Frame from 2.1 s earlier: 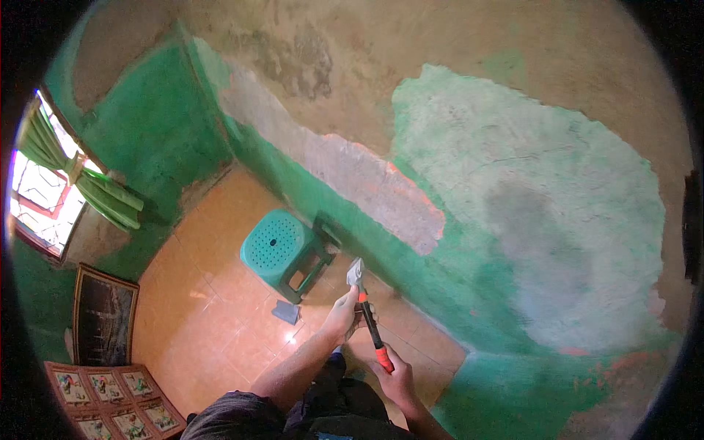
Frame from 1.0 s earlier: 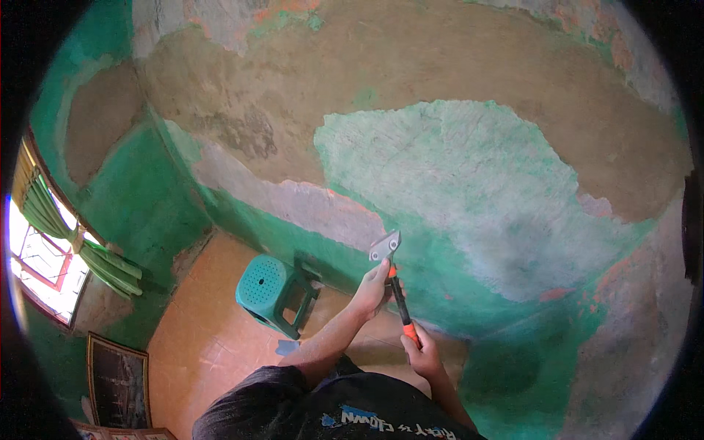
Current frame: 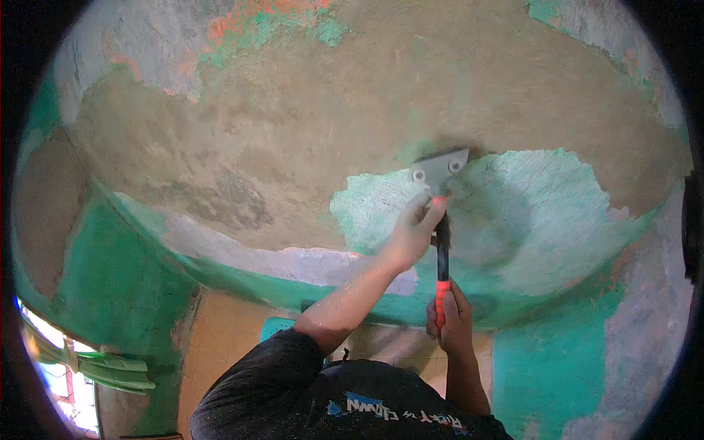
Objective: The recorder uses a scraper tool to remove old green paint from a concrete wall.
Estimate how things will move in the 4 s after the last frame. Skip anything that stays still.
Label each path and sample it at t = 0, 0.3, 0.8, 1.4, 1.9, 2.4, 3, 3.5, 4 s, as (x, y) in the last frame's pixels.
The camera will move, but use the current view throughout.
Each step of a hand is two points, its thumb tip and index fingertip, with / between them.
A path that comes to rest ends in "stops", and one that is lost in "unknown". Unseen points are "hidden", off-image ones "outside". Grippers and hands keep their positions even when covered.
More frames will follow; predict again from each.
scraper with black and orange handle: (442, 233) (440, 226) (437, 240) (435, 225) (428, 232) (438, 264) (500, 266) (500, 248) (497, 251)
left hand: (441, 200)/(445, 209) (438, 193)/(444, 200) (436, 209)/(441, 217) (434, 191)/(437, 201) (427, 202)/(428, 208) (437, 237)/(439, 241) (500, 242)/(498, 244) (501, 222)/(499, 222) (503, 225)/(502, 232)
right hand: (447, 291)/(437, 278) (446, 289)/(434, 275) (443, 296)/(434, 280) (442, 285)/(431, 272) (436, 287)/(426, 274) (444, 315)/(441, 300) (508, 316)/(500, 296) (511, 297)/(502, 278) (497, 304)/(493, 284)

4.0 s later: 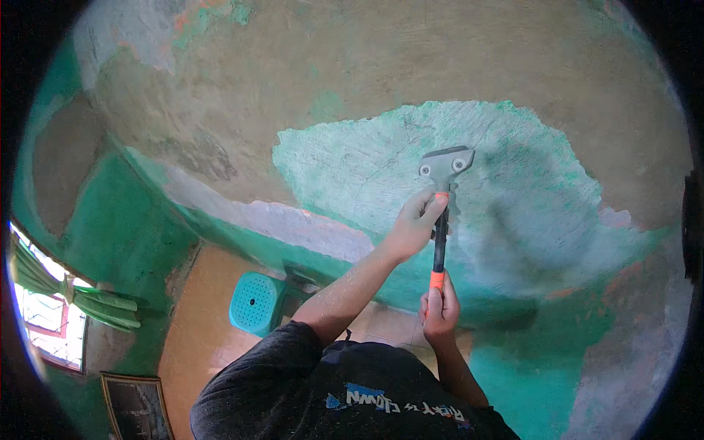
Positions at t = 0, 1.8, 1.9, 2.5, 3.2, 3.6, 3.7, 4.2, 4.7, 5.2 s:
scraper with black and orange handle: (441, 227) (500, 208) (501, 207) (503, 205) (501, 210) (484, 222) (459, 239) (438, 231) (443, 235) (471, 249)
left hand: (444, 195)/(448, 205) (513, 175)/(505, 187) (513, 175)/(505, 187) (513, 171)/(505, 183) (513, 177)/(506, 188) (491, 199)/(484, 204) (465, 217)/(460, 222) (442, 209)/(438, 215) (444, 214)/(440, 220) (476, 228)/(477, 229)
right hand: (435, 288)/(438, 265) (480, 271)/(476, 251) (480, 271)/(477, 251) (482, 270)/(481, 251) (480, 274)/(479, 255) (466, 283)/(467, 265) (453, 290)/(454, 275) (431, 282)/(431, 268) (435, 283)/(437, 268) (464, 294)/(464, 279)

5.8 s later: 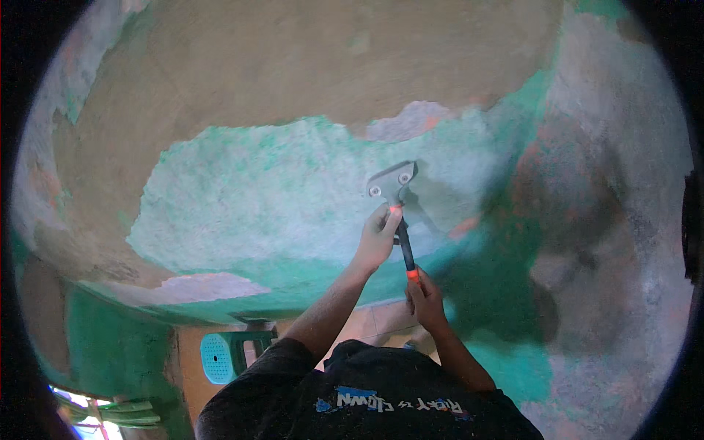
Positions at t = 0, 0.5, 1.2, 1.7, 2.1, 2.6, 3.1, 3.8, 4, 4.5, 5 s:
scraper with black and orange handle: (403, 234) (430, 221) (466, 197) (497, 184) (513, 165) (503, 181) (505, 175) (507, 168) (503, 179) (502, 168) (500, 165)
left hand: (398, 210)/(402, 221) (432, 199)/(429, 206) (469, 175)/(465, 184) (501, 163)/(496, 171) (517, 142)/(514, 153) (510, 158)/(507, 167) (509, 151)/(509, 159) (510, 145)/(508, 152) (507, 152)/(506, 160) (507, 144)/(505, 152) (506, 141)/(503, 149)
right hand: (411, 282)/(410, 267) (432, 266)/(430, 253) (464, 243)/(456, 244) (496, 230)/(486, 233) (510, 225)/(518, 210) (500, 235)/(504, 222) (508, 230)/(513, 216) (508, 223)/(510, 209) (503, 229)/(507, 214) (504, 219)/(504, 206) (501, 216)/(503, 197)

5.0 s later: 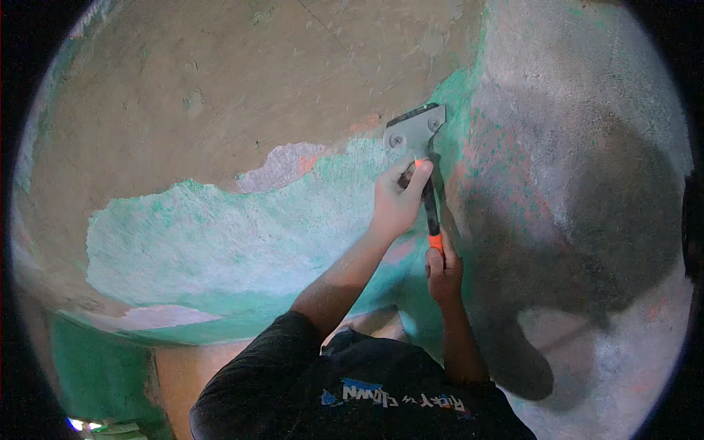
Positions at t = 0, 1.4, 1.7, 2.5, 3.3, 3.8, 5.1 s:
scraper with black and orange handle: (428, 194) (433, 185) (431, 188) (400, 233) (331, 273) (266, 307) (225, 316)
left hand: (429, 167)/(428, 176) (434, 157)/(433, 163) (431, 161)/(431, 164) (391, 215)/(394, 220) (305, 260)/(319, 256) (240, 292)/(252, 286) (206, 305)/(217, 300)
right hand: (433, 251)/(439, 226) (441, 244)/(439, 221) (437, 248)/(435, 226) (415, 280)/(420, 260) (362, 307)/(359, 290) (300, 342)/(298, 323) (251, 341)/(253, 325)

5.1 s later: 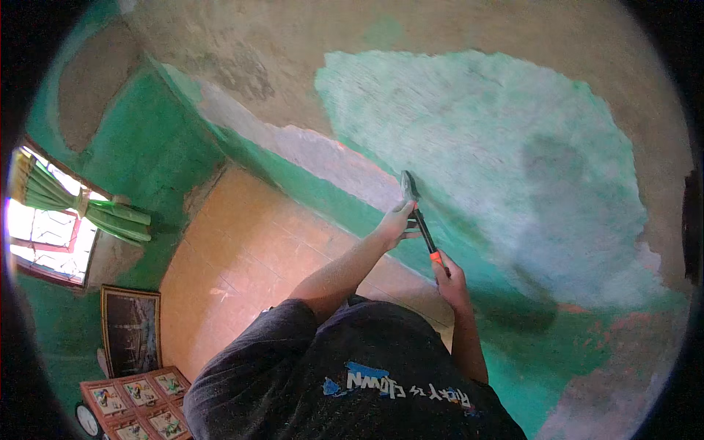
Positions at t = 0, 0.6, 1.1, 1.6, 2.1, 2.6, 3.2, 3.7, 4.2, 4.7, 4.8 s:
scraper with black and orange handle: (422, 224) (362, 216) (378, 236) (393, 242) (380, 227) (375, 227) (372, 227) (372, 227) (362, 218) stops
left hand: (412, 201)/(419, 203) (353, 195)/(358, 199) (368, 213)/(373, 218) (381, 223)/(390, 224) (370, 211)/(378, 213) (365, 208)/(373, 213) (363, 208)/(372, 212) (364, 208)/(372, 215) (354, 200)/(362, 206) stops
right hand: (436, 264)/(438, 250) (376, 252)/(381, 240) (394, 259)/(390, 263) (407, 264)/(404, 272) (389, 252)/(390, 260) (382, 251)/(384, 257) (378, 250)/(380, 255) (375, 253)/(379, 255) (371, 245)/(372, 249) stops

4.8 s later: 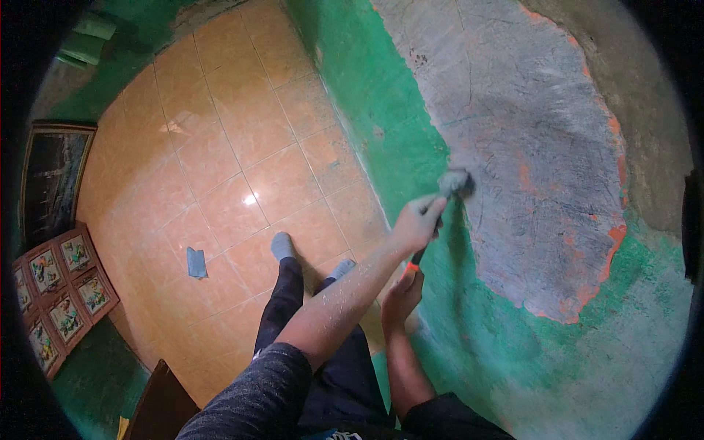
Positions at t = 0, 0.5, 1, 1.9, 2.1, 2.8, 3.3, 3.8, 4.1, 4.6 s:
scraper with black and orange handle: (428, 231) (427, 208) (427, 207) (422, 187) (428, 204) (425, 191) (426, 221) (424, 210) (423, 222) (424, 216)
left hand: (443, 200)/(446, 209) (440, 173)/(439, 192) (440, 171)/(443, 182) (437, 160)/(438, 174) (439, 164)/(440, 180) (435, 155)/(438, 172) (444, 184)/(444, 189) (441, 174)/(441, 177) (442, 186)/(439, 189) (441, 182)/(438, 189)
right hand: (413, 270)/(406, 267) (411, 251)/(404, 248) (409, 250)/(408, 244) (411, 241)/(410, 238) (411, 246)/(411, 240) (414, 238)/(414, 231) (409, 257)/(409, 252) (406, 248)/(406, 244) (400, 255)/(397, 251) (402, 252)/(399, 248)

